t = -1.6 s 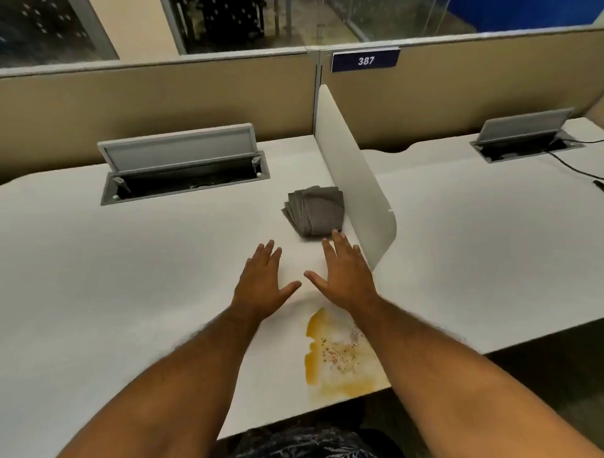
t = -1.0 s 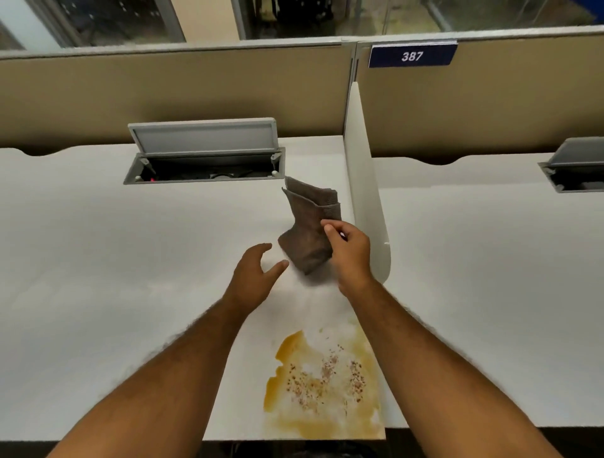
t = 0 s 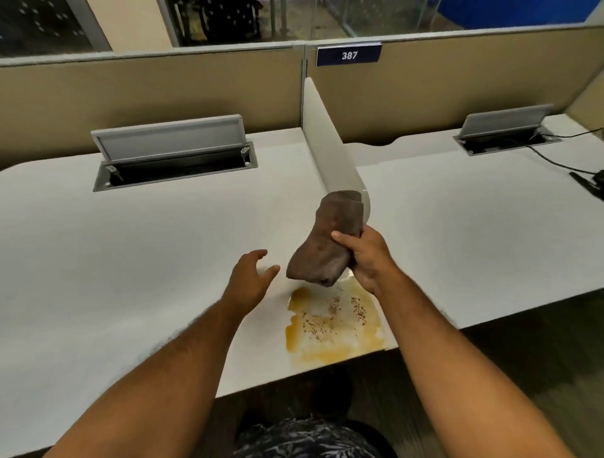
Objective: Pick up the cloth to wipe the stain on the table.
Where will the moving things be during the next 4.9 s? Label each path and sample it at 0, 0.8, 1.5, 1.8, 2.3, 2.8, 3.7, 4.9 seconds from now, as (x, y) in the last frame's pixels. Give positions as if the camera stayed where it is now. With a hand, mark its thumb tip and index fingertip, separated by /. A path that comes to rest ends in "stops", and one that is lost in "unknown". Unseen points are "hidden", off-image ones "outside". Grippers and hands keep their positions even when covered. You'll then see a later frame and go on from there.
gray folded cloth: (328, 240) (351, 284) (343, 291) (326, 303) (326, 329) (338, 313) (317, 345) (309, 358)
left hand: (277, 266)/(266, 251) (254, 309)/(255, 290) (236, 326)/(227, 301) stops
right hand: (334, 234)/(336, 225) (344, 289)/(345, 297) (323, 296)/(326, 270) (305, 320)/(300, 294) (319, 354)/(309, 326) (329, 323)/(332, 301) (313, 368)/(306, 340) (300, 379)/(290, 363)

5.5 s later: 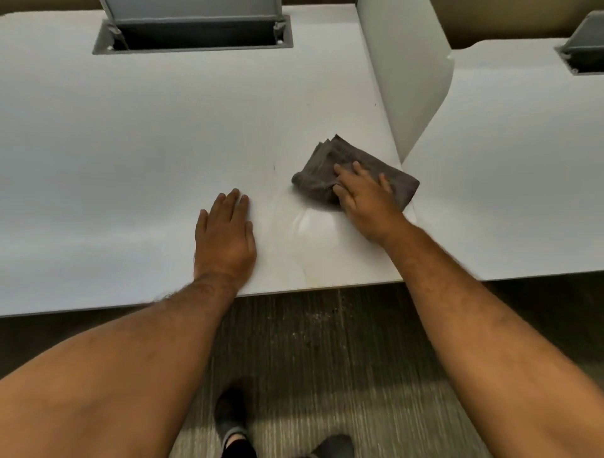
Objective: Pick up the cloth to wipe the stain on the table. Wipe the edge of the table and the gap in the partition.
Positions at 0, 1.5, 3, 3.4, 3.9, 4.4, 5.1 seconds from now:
gray folded cloth: (353, 175) (394, 268) (436, 251) (459, 318) (424, 313) (415, 316) (386, 301)
left hand: (243, 221)/(239, 195) (244, 223)/(239, 197) (309, 216)/(313, 192) (309, 217)/(313, 194) (305, 230)/(315, 197) (298, 224)/(313, 197) (301, 230)/(313, 199)
right hand: (338, 188)/(332, 174) (373, 282)/(369, 274) (427, 267)/(419, 257) (484, 332)/(473, 323) (428, 330)/(433, 318) (417, 334)/(424, 327) (347, 302)/(361, 290)

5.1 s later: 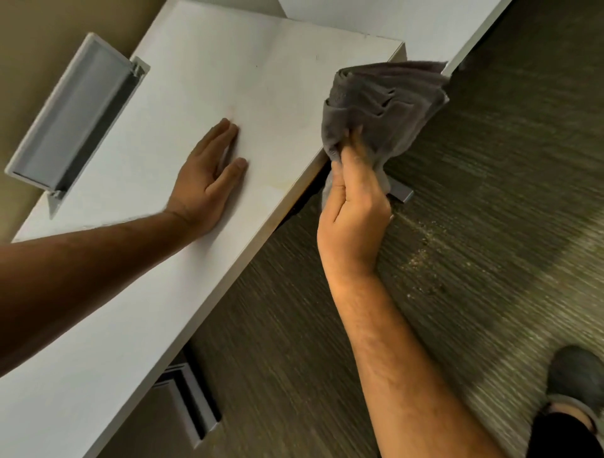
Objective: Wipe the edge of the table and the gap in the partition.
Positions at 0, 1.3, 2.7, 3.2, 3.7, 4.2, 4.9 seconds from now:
gray folded cloth: (376, 118) (283, 235) (394, 104) (392, 83) outside outside (311, 13)
left hand: (240, 158)/(232, 126) (240, 156)/(231, 126) (231, 136)/(225, 118) (227, 133)/(222, 117) (300, 24)/(269, 35) (298, 32)/(273, 39) (299, 45)/(273, 45)
right hand: (340, 165)/(345, 142) (261, 276)/(256, 253) (431, 60)/(399, 68) (424, 20)/(390, 22) outside outside (323, 17)/(305, 19)

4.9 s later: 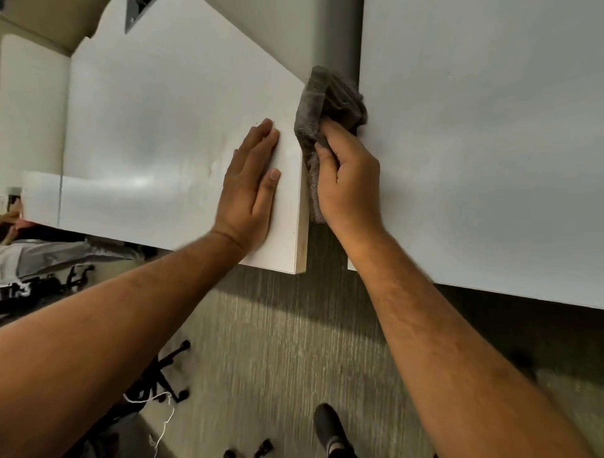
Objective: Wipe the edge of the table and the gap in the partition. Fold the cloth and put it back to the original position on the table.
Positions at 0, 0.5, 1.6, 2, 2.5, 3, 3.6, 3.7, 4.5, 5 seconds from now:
gray folded cloth: (327, 123) (316, 261) (318, 251) (328, 289) (319, 120) (317, 181) (108, 268) (95, 256) (119, 141) (129, 117)
left hand: (276, 164)/(272, 127) (275, 168)/(271, 131) (274, 167)/(272, 133) (273, 167)/(268, 130) (272, 166)/(269, 130) (267, 173)/(268, 133) (48, 216)/(118, 226) (46, 214)/(100, 218) (100, 129)/(119, 104) (122, 111)/(133, 75)
right hand: (327, 144)/(321, 120) (322, 301)/(313, 275) (327, 286)/(309, 255) (336, 287)/(322, 263) (333, 143)/(322, 117) (345, 186)/(330, 144) (91, 264)/(90, 236) (77, 259)/(97, 231) (143, 110)/(86, 124) (135, 116)/(122, 99)

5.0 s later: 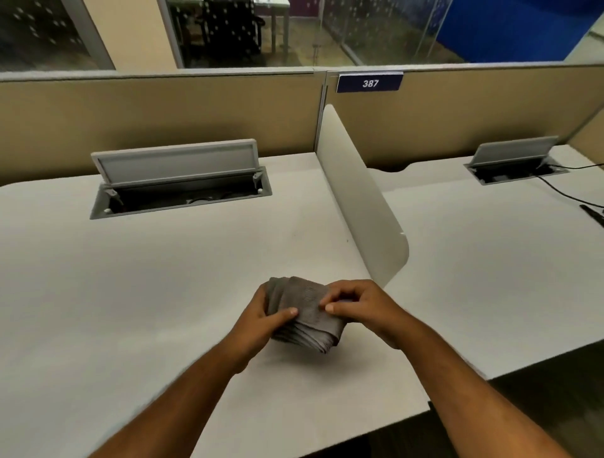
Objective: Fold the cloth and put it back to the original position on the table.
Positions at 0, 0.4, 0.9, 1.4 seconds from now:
gray folded cloth: (305, 313) (320, 241) stops
left hand: (297, 309)/(289, 282) (313, 235)/(301, 204) (336, 285)/(319, 245) (349, 281)/(325, 234)
right hand: (332, 312)/(321, 301) (326, 260)/(329, 233) (322, 273)/(319, 239) (327, 266)/(329, 232)

